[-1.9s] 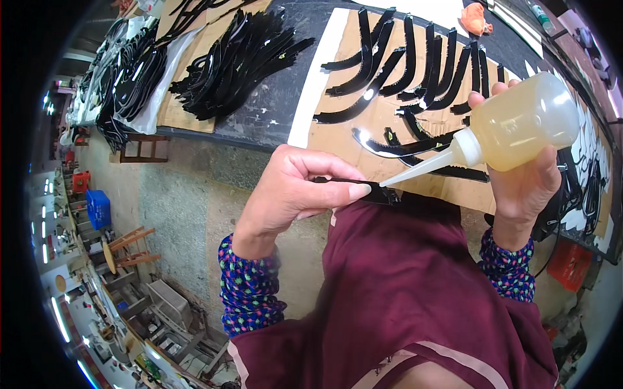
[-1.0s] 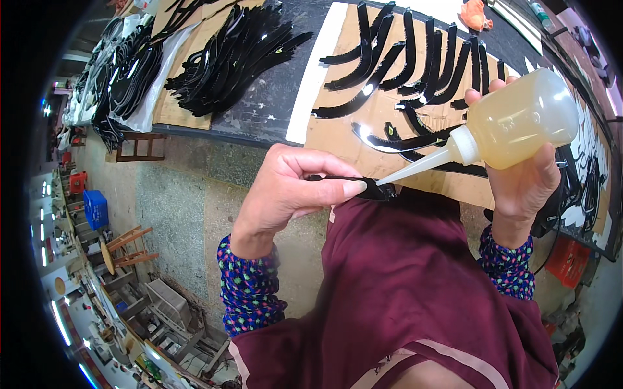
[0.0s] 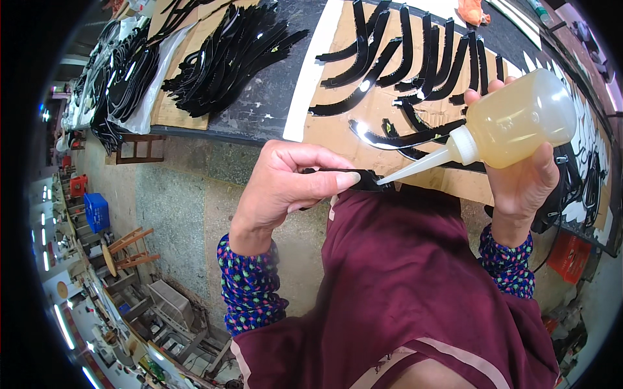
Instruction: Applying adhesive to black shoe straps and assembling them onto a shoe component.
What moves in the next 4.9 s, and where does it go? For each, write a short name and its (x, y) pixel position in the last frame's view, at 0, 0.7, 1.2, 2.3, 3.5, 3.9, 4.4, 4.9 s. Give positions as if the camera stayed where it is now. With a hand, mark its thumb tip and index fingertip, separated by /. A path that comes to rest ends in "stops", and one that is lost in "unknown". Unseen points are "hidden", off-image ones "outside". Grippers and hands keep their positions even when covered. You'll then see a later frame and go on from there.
glue squeeze bottle: (512, 122) (506, 125) (498, 137) (530, 154) (528, 153) (529, 155) (530, 158) (524, 154)
glossy black shoe strap: (349, 178) (344, 169) (321, 157) (366, 117) stops
glossy black shoe strap: hidden hidden hidden hidden hidden (230, 25) (230, 26) (238, 49)
left hand: (347, 179)/(352, 170) (348, 170)/(351, 163) (331, 150)/(338, 152) (256, 48)/(244, 40) (226, 30)/(218, 34) (235, 35)/(228, 35) (236, 21)/(239, 21) (229, 37)/(220, 45)
right hand: (544, 149)/(508, 74) (538, 151)/(505, 81) (525, 154)/(499, 104) (549, 165)/(535, 137) (547, 167)/(533, 136) unknown

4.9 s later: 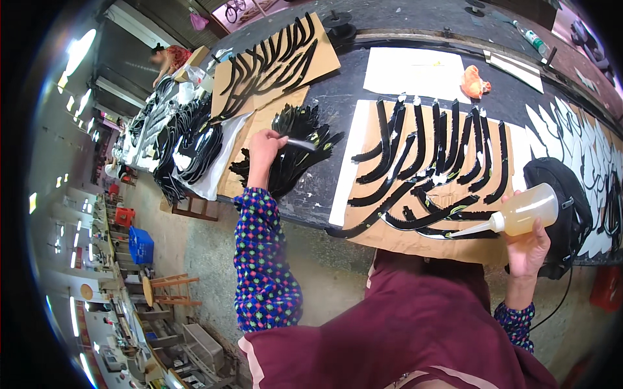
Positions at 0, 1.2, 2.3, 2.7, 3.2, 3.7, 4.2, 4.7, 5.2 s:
glue squeeze bottle: (524, 211) (544, 213) (536, 218) (537, 219) (535, 209) stops
glossy black shoe strap: (290, 143) (403, 230) (411, 243) (411, 242) (412, 243) (412, 244) (412, 243) (411, 241) (409, 239)
left hand: (283, 133)/(275, 138) (413, 234)/(416, 237) (421, 252)/(422, 243) (420, 249)/(422, 242) (421, 250)/(424, 241) (418, 251)/(425, 243) (419, 252)/(423, 243) (416, 249)/(422, 242) (418, 245)/(421, 240)
right hand: (537, 220)/(528, 191) (562, 230)/(546, 180) (550, 239)/(539, 175) (550, 243)/(540, 178) (550, 231)/(537, 168) (545, 230)/(531, 167) (545, 230)/(531, 168) (546, 232)/(531, 170) (546, 233)/(533, 173)

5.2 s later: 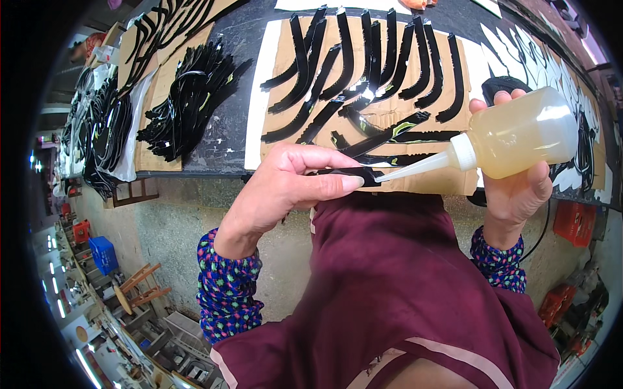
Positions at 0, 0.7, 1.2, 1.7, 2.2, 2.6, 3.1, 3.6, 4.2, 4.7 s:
glue squeeze bottle: (516, 135) (510, 136) (513, 129) (509, 128) (510, 131) (511, 135) (508, 138) (513, 133) (513, 136) (513, 150)
glossy black shoe strap: (343, 175) (340, 167) (348, 179) (347, 180) (346, 178) (342, 176) (340, 174) (348, 182) (345, 179) (283, 149)
left hand: (356, 183)/(361, 175) (350, 175)/(354, 168) (361, 188)/(365, 177) (362, 191)/(365, 179) (358, 187)/(363, 176) (356, 185)/(360, 174) (353, 182)/(357, 173) (357, 193)/(366, 183) (355, 191)/(363, 178) (295, 147)/(310, 144)
right hand: (543, 165)/(509, 87) (535, 166)/(505, 91) (542, 158)/(507, 82) (538, 156)/(503, 82) (537, 160)/(505, 86) (539, 163)/(505, 88) (535, 166)/(504, 96) (542, 161)/(508, 87) (539, 166)/(506, 89) (530, 172)/(512, 117)

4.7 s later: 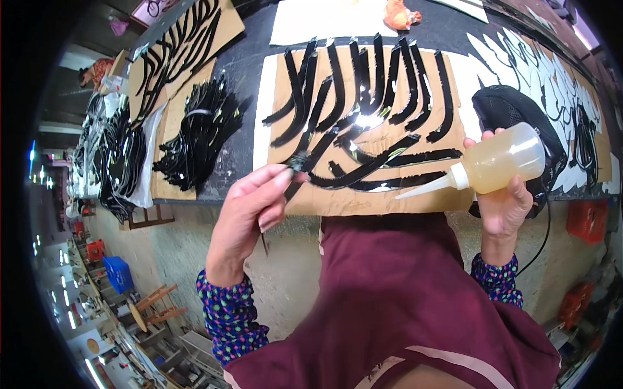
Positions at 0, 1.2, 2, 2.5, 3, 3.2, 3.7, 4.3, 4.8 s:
glue squeeze bottle: (498, 160) (543, 169) (522, 161) (509, 169) (502, 168) (500, 168) (503, 171) (507, 176) (512, 179)
glossy black shoe strap: (280, 183) (422, 93) (427, 100) stops
glossy black shoe strap: hidden hidden hidden (168, 109) (230, 163) (230, 163) (223, 142) (304, 177) (354, 201)
glossy black shoe strap: hidden hidden (185, 118) (176, 130) (225, 140) (229, 142) stops
left hand: (289, 181)/(304, 176) (427, 84)/(414, 70) (191, 128)/(186, 114) (167, 115)/(164, 118) (220, 133)/(208, 124) (222, 134)/(209, 125) (229, 130)/(221, 130) (319, 175)/(316, 175) (379, 211)/(377, 203)
right hand: (515, 181)/(497, 127) (559, 187)/(545, 148) (540, 178)/(527, 137) (524, 189)/(511, 141) (517, 187)/(506, 143) (515, 185)/(503, 142) unknown

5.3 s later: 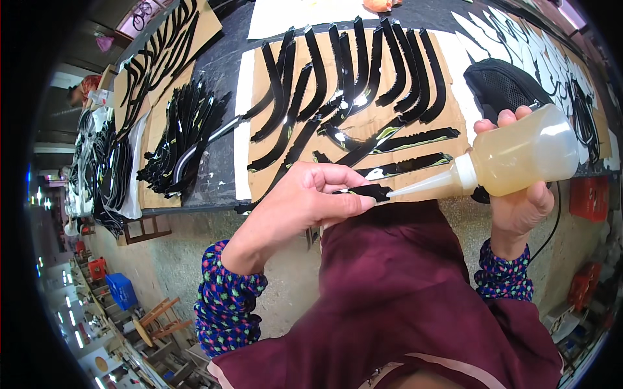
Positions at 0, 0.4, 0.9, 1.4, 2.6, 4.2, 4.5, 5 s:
glossy black shoe strap: (344, 194) (347, 195) (352, 192) (356, 191) stops
left hand: (371, 205)/(369, 193) (370, 205)/(372, 197) (375, 203)/(374, 196) (380, 200)/(379, 193) (383, 199)/(383, 191) (377, 195)/(378, 188) (380, 202)/(383, 193) unknown
right hand: (539, 187)/(516, 104) (540, 183)/(513, 101) (541, 180)/(515, 103) (544, 173)/(515, 100) (539, 173)/(509, 102) (543, 170)/(517, 106) unknown

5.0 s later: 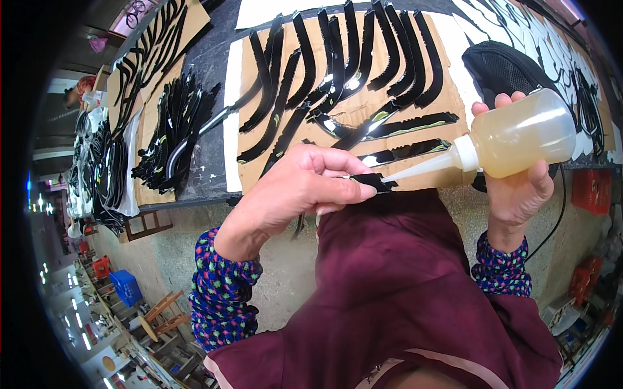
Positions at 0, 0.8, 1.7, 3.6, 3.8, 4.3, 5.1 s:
glue squeeze bottle: (517, 135) (519, 142) (539, 146) (519, 132) (523, 134) (519, 136) (514, 138)
glossy black shoe strap: (349, 180) (347, 179) (222, 181) (354, 187) stops
glossy black shoe strap: (196, 133) (196, 133) (196, 133) (206, 132) (203, 143) (188, 142) (191, 154)
right hand: (539, 166)/(510, 91) (540, 171)/(514, 100) (557, 168)/(537, 118) (545, 149)/(521, 105) (545, 153)/(523, 109) (543, 155)/(519, 109) (538, 157)/(512, 107)

